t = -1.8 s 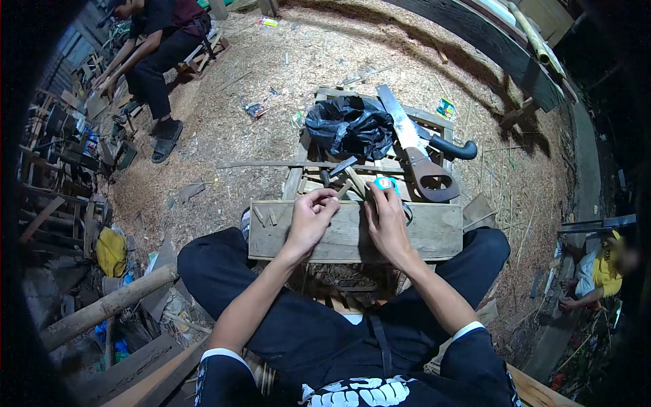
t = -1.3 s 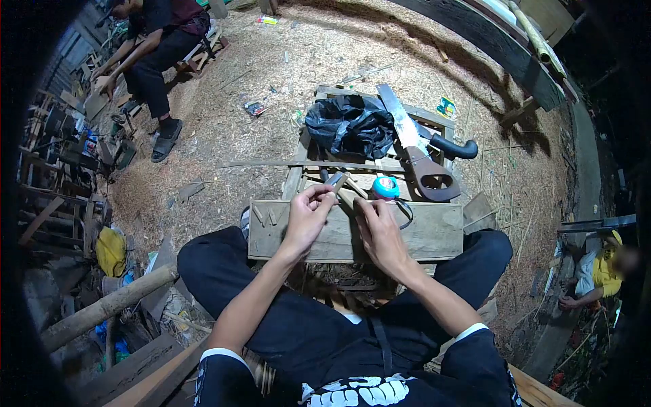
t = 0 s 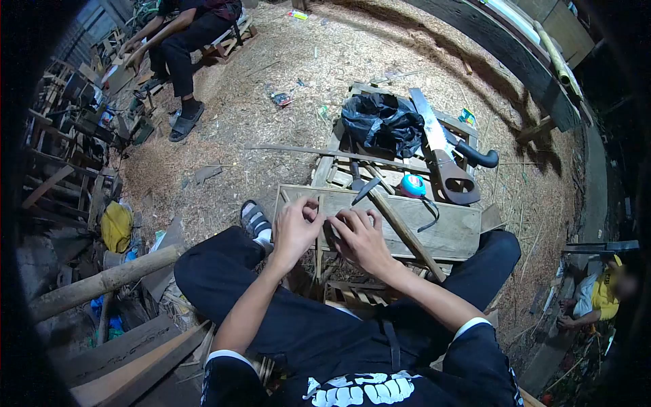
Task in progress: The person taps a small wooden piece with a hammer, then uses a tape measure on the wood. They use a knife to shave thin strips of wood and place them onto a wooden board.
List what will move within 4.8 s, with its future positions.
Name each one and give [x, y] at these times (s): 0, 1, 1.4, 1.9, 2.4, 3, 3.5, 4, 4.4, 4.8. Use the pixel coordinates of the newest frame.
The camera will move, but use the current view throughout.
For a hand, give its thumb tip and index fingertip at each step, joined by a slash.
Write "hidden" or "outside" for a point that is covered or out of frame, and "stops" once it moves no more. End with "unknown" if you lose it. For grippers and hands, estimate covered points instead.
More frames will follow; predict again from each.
right hand: [337, 239]/[330, 212] [332, 224]/[327, 202] stops

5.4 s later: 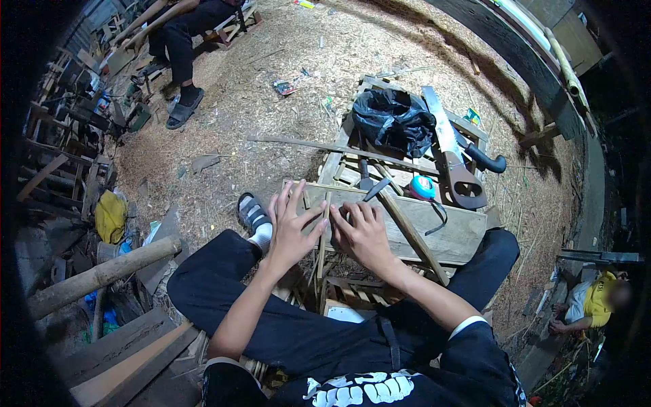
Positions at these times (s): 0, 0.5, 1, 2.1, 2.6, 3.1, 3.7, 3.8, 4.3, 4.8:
thin wooden stick: [323, 234] [323, 235] [323, 237] [322, 238] [322, 238] [321, 238] [321, 239] [319, 238] [322, 219] [322, 242]
blue and pink tape measure: [422, 187] [422, 187] [422, 187] [422, 187] [422, 187] [422, 187] [422, 187] [422, 187] [419, 188] [385, 220]
right hand: [339, 229]/[335, 203] [338, 228]/[334, 202] [339, 230]/[332, 204] [338, 231]/[332, 206] [338, 230]/[332, 206] [338, 229]/[333, 206] [338, 229]/[332, 206] [342, 228]/[335, 205] [411, 184]/[418, 169] [376, 216]/[379, 200]

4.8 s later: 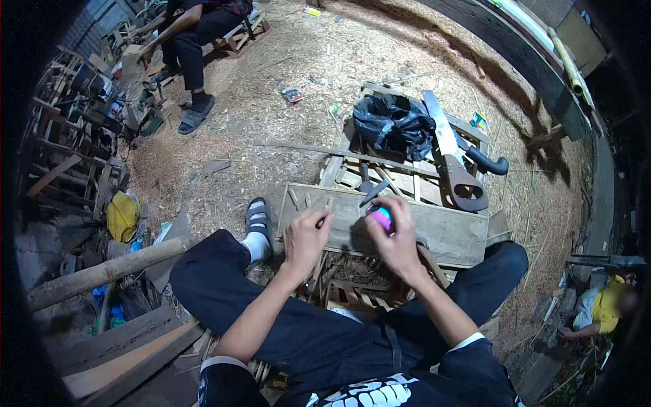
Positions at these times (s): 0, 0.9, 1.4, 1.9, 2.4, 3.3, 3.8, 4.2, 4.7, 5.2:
blue and pink tape measure: [380, 220] [343, 218] stops
right hand: [371, 216]/[375, 201] [337, 215]/[346, 199] [335, 217]/[343, 200] stops

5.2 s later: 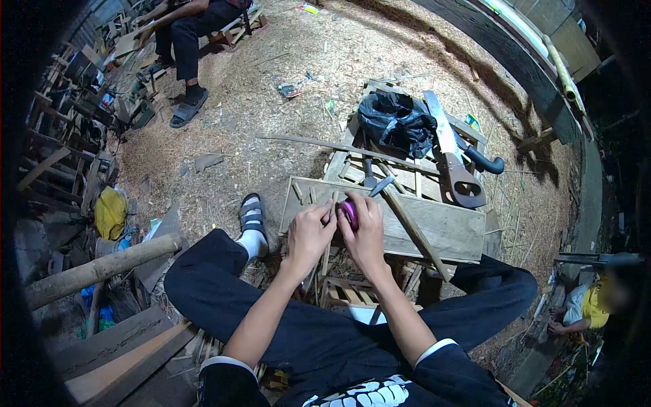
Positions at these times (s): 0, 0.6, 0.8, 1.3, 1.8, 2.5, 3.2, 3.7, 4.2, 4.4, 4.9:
thin wooden stick: [330, 233] [331, 218] [344, 222] [376, 232] [373, 225] [368, 222] [380, 232] stops
blue and pink tape measure: [349, 214] [374, 214] [381, 216] [397, 214] [393, 225] [393, 232] [397, 241] stops
left hand: [330, 214]/[330, 197] [338, 213]/[332, 201] [351, 216]/[346, 204] [374, 213]/[375, 199] [370, 209]/[370, 201] [368, 211]/[368, 208] [381, 216]/[380, 212] [375, 216]/[376, 214] stops
right hand: [342, 210]/[351, 190] [366, 212]/[377, 190] [373, 214]/[384, 191] [389, 210]/[401, 185] [382, 232]/[388, 200] [383, 241]/[381, 204] [387, 246]/[395, 215] [384, 241]/[390, 214] stops

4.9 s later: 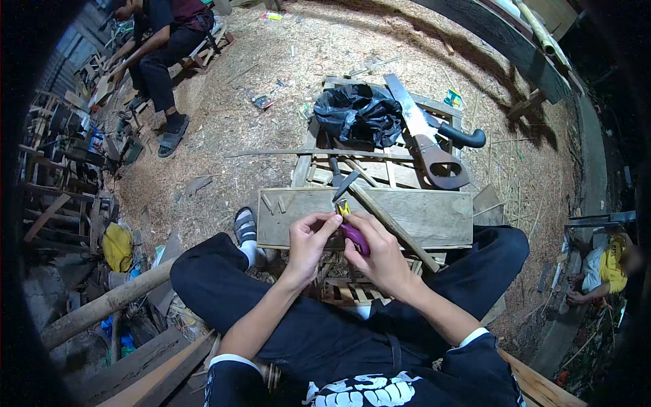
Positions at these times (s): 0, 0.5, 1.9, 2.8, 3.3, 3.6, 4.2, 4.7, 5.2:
wooden-handled hammer: [386, 218] [386, 218] [386, 218] [386, 218] [386, 218] [386, 218] [386, 218] [386, 218] [372, 213]
thin wooden stick: [342, 233] [341, 233] [341, 235] [340, 230] [338, 228] [333, 227] [315, 207] [303, 207] [309, 199]
blue and pink tape measure: [356, 239] [356, 239] [355, 240] [357, 240] [356, 238] [381, 217] [404, 200] [394, 169] [398, 175]
left hand: [337, 216]/[338, 213] [338, 216]/[338, 213] [340, 217]/[340, 212] [338, 219]/[338, 209] [335, 214]/[334, 206] [334, 206]/[332, 199] [318, 197]/[316, 192] [320, 197]/[317, 190] [321, 192]/[319, 183]
right hand: [347, 240]/[348, 212] [348, 240]/[349, 213] [347, 242]/[352, 220] [347, 242]/[350, 214] [346, 241]/[347, 216] [369, 216]/[374, 197] [395, 202]/[426, 160] [385, 174]/[389, 157] [357, 209]/[353, 191]

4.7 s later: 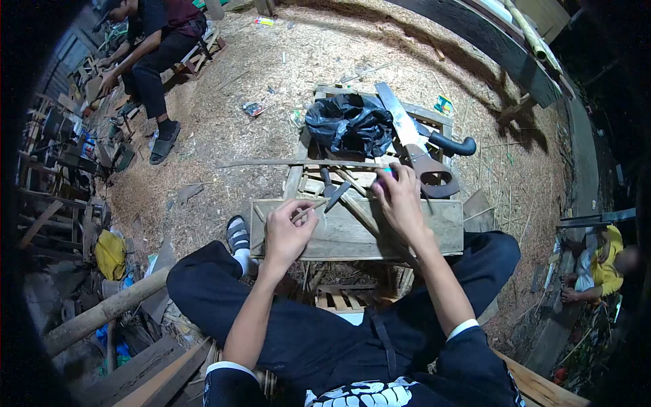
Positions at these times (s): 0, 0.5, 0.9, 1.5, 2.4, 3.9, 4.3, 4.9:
wooden-handled hammer: [366, 222] [365, 220] [380, 217] [344, 165] [345, 159] stops
thin wooden stick: [296, 219] [301, 211] [307, 211] [297, 209] [339, 222] [455, 210] [456, 212] [464, 214]
hand saw with brown handle: [411, 141] [411, 141] [411, 141] [411, 141] [423, 141] [484, 236] stops
left hand: [312, 209]/[309, 201] [313, 204]/[311, 195] [320, 203]/[318, 196] [309, 202]/[307, 195] [355, 215]/[352, 208] [465, 214]/[461, 210] [462, 213]/[456, 210] [464, 218]/[462, 213]
right hand: [376, 185]/[381, 168] [349, 220]/[344, 202] [369, 220]/[362, 204] [359, 181]/[350, 163] [434, 171]/[446, 163] [476, 275]/[484, 269] [472, 273]/[480, 264] [470, 274]/[479, 264]

